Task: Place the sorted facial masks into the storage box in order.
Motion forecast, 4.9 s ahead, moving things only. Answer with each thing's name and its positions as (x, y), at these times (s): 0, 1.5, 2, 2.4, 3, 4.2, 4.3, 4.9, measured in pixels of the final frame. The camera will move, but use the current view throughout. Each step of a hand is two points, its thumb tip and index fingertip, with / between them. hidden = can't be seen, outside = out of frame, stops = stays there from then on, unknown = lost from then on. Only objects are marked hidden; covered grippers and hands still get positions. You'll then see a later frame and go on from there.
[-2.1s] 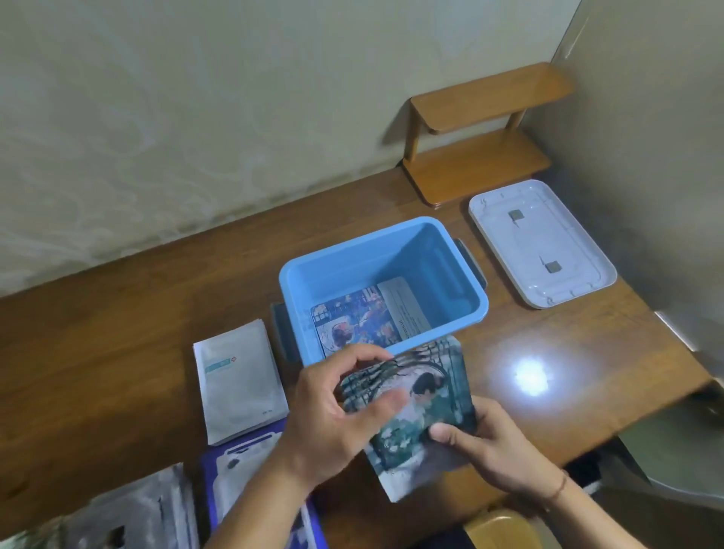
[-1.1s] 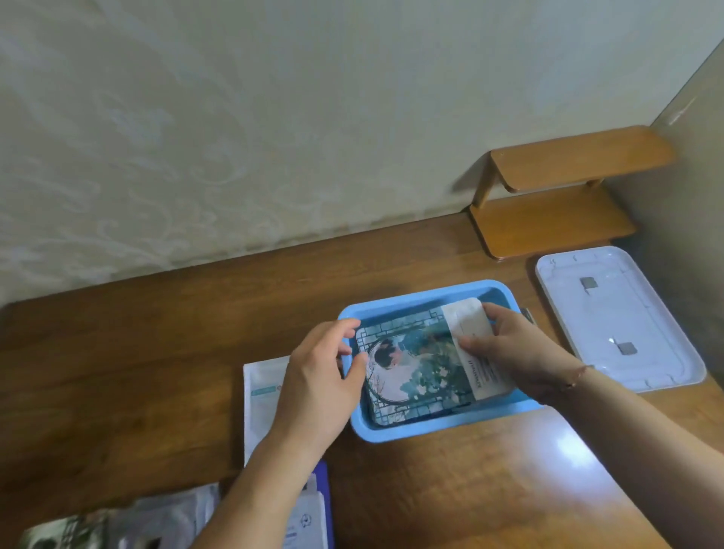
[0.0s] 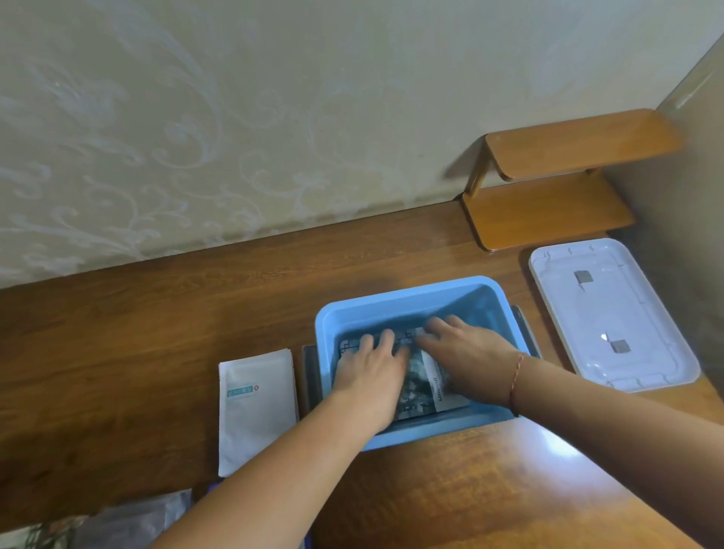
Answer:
stack of teal illustrated mask packets: (407, 376) (367, 406) stops
stack of orange illustrated mask packets: (41, 537) (41, 537) (41, 537) outside outside (78, 484) (125, 451) (415, 353)
left hand: (377, 397)/(400, 343) outside/(245, 535) outside outside outside outside outside (325, 348)/(308, 318)
right hand: (444, 383)/(415, 337) outside/(316, 531) outside outside outside outside/(4, 524) (31, 540)/(72, 467) (445, 345)/(434, 329)

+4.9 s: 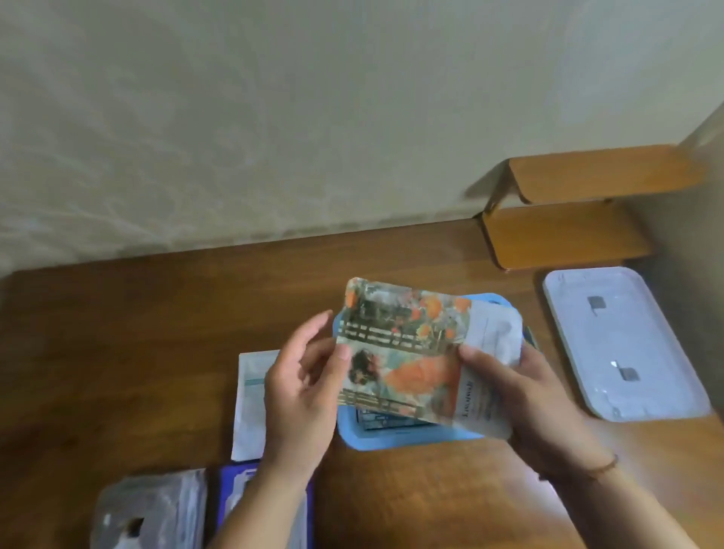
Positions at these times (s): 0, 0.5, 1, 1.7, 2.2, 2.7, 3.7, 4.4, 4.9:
stack of orange illustrated mask packets: (428, 359) (415, 377) (421, 379) (418, 388) (415, 393) (416, 392) (411, 395) (412, 393) (406, 406)
left hand: (348, 345)/(334, 315) (348, 351)/(349, 337) (410, 362)/(407, 320) (389, 370)/(402, 340) (390, 385)/(409, 339) (390, 387)/(408, 331) (357, 412)/(391, 347) (359, 409)/(386, 340) (349, 363)/(350, 343)
right hand: (460, 351)/(449, 336) (429, 362)/(424, 367) (441, 390)/(449, 364) (445, 399)/(447, 367) (451, 414)/(435, 333) (450, 417)/(441, 331) (451, 403)/(416, 355) (444, 415)/(409, 352) (440, 389)/(433, 348)

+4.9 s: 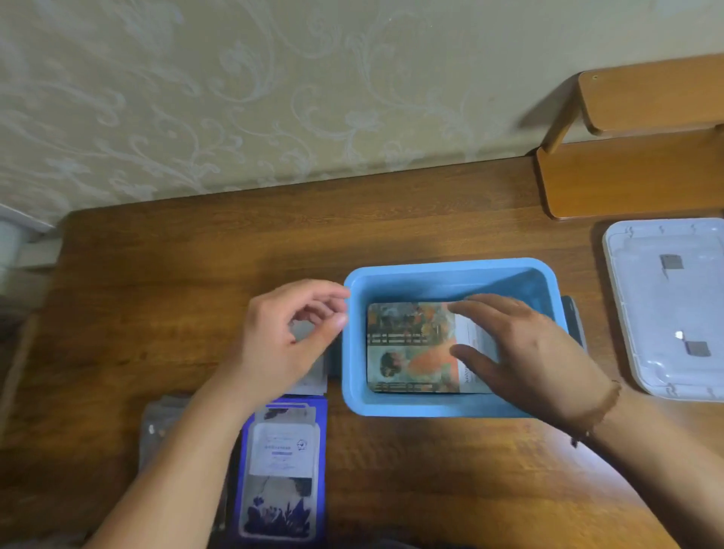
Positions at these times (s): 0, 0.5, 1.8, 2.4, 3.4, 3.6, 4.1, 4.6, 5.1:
stack of blue-bordered mask packets: (282, 470) (282, 470) (277, 479) (276, 344) (446, 325) (465, 346) (438, 343) (437, 343) (432, 344)
left hand: (348, 316)/(352, 296) (257, 444)/(250, 416) (264, 488)/(250, 442) (246, 344)/(251, 303) (349, 308)/(349, 290) (345, 310)/(349, 295) (371, 320)/(376, 303) (418, 353)/(419, 306) (422, 336)/(417, 278)
right hand: (452, 350)/(450, 305) (314, 482)/(314, 455) (281, 492)/(283, 462) (295, 387)/(322, 323) (463, 306)/(472, 296) (480, 324)/(483, 310) (440, 328)/(461, 317) (460, 355)/(476, 290) (425, 349)/(436, 292)

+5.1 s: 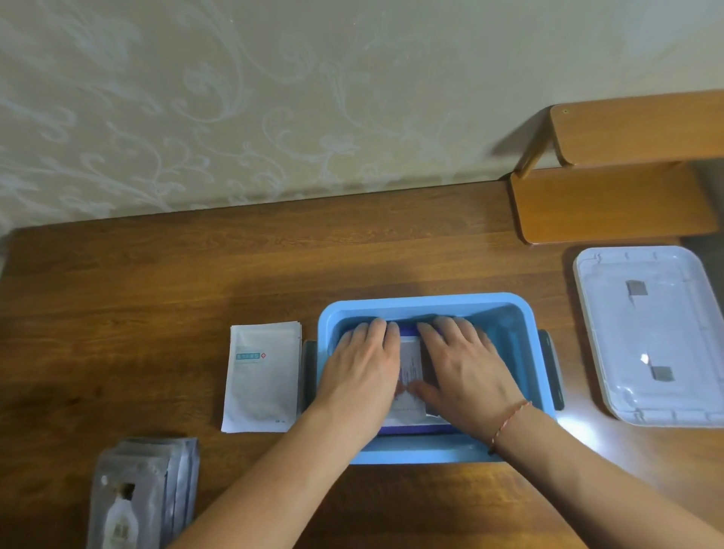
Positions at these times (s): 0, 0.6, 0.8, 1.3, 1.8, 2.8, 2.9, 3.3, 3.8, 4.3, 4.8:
left hand: (402, 369)/(396, 309) (401, 369)/(400, 311) (405, 367)/(400, 322) (404, 390)/(402, 312) (345, 402)/(382, 317) (325, 412)/(355, 329) (328, 414)/(360, 342) (331, 391)/(338, 368) (369, 401)/(374, 362) (338, 405)/(361, 378) (385, 381)/(382, 326)
right hand: (405, 384)/(415, 322) (399, 385)/(426, 323) (418, 377)/(455, 325) (417, 391)/(456, 327) (412, 403)/(463, 325) (418, 417)/(467, 323) (419, 422)/(474, 321) (426, 395)/(471, 335) (442, 390)/(460, 343) (435, 410)/(462, 334) (431, 398)/(465, 334)

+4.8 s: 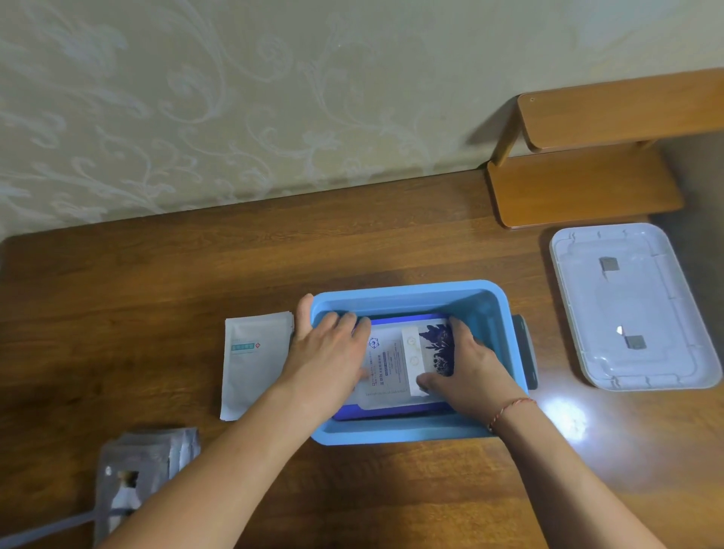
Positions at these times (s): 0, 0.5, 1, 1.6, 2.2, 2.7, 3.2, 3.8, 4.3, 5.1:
stack of silver mask packets: (136, 480) (136, 480) (136, 480) (155, 503) (149, 500) (98, 461) (121, 473) (96, 495) (101, 464) (113, 450)
left hand: (373, 360)/(368, 309) (367, 361)/(367, 303) (308, 404)/(313, 367) (121, 491)/(98, 467) (105, 493)/(100, 466) (41, 504)/(47, 455) (4, 532)/(25, 462) (13, 539)/(58, 480) (65, 501)/(87, 457) (49, 472)/(51, 423)
right hand: (417, 374)/(447, 313) (415, 384)/(449, 311) (316, 400)/(326, 346) (144, 514)/(201, 472) (117, 516)/(161, 471) (75, 487)/(116, 439) (119, 488)/(149, 438) (73, 506)/(110, 446) (68, 469)/(120, 428) (61, 525)/(150, 431)

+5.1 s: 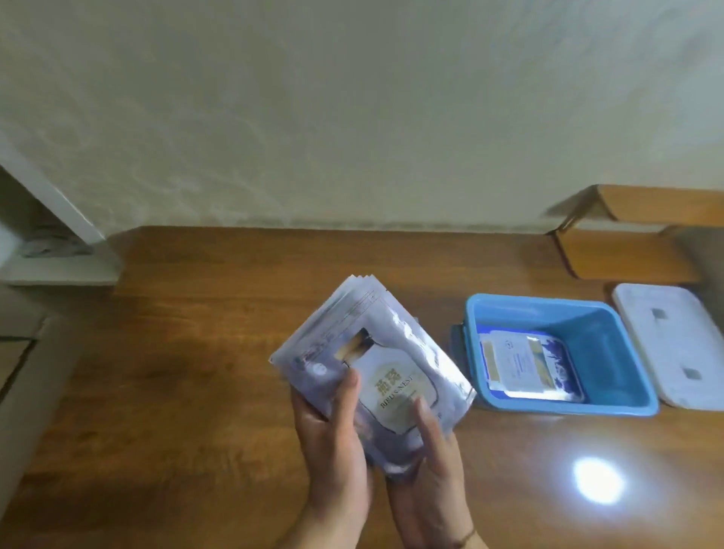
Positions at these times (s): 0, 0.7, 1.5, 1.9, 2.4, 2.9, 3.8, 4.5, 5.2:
stack of silver mask packets: (376, 374) (602, 365) (551, 359) (553, 359) (551, 360) (545, 363) (539, 363) (531, 365) (543, 362)
left hand: (371, 366)/(332, 343) (567, 347)/(539, 299) (574, 368)/(535, 316) (574, 367)/(546, 307) (557, 354)/(526, 313) (526, 338)/(494, 326) (539, 383)/(479, 334) (495, 384)/(494, 307) (483, 374)/(500, 308)
right hand: (403, 399)/(392, 368) (620, 362)/(613, 344) (558, 362)/(567, 354) (570, 327)/(543, 345) (563, 340)/(563, 341) (559, 339)/(561, 344) (593, 411)/(559, 341) (587, 403)/(537, 340) (586, 381)/(552, 316)

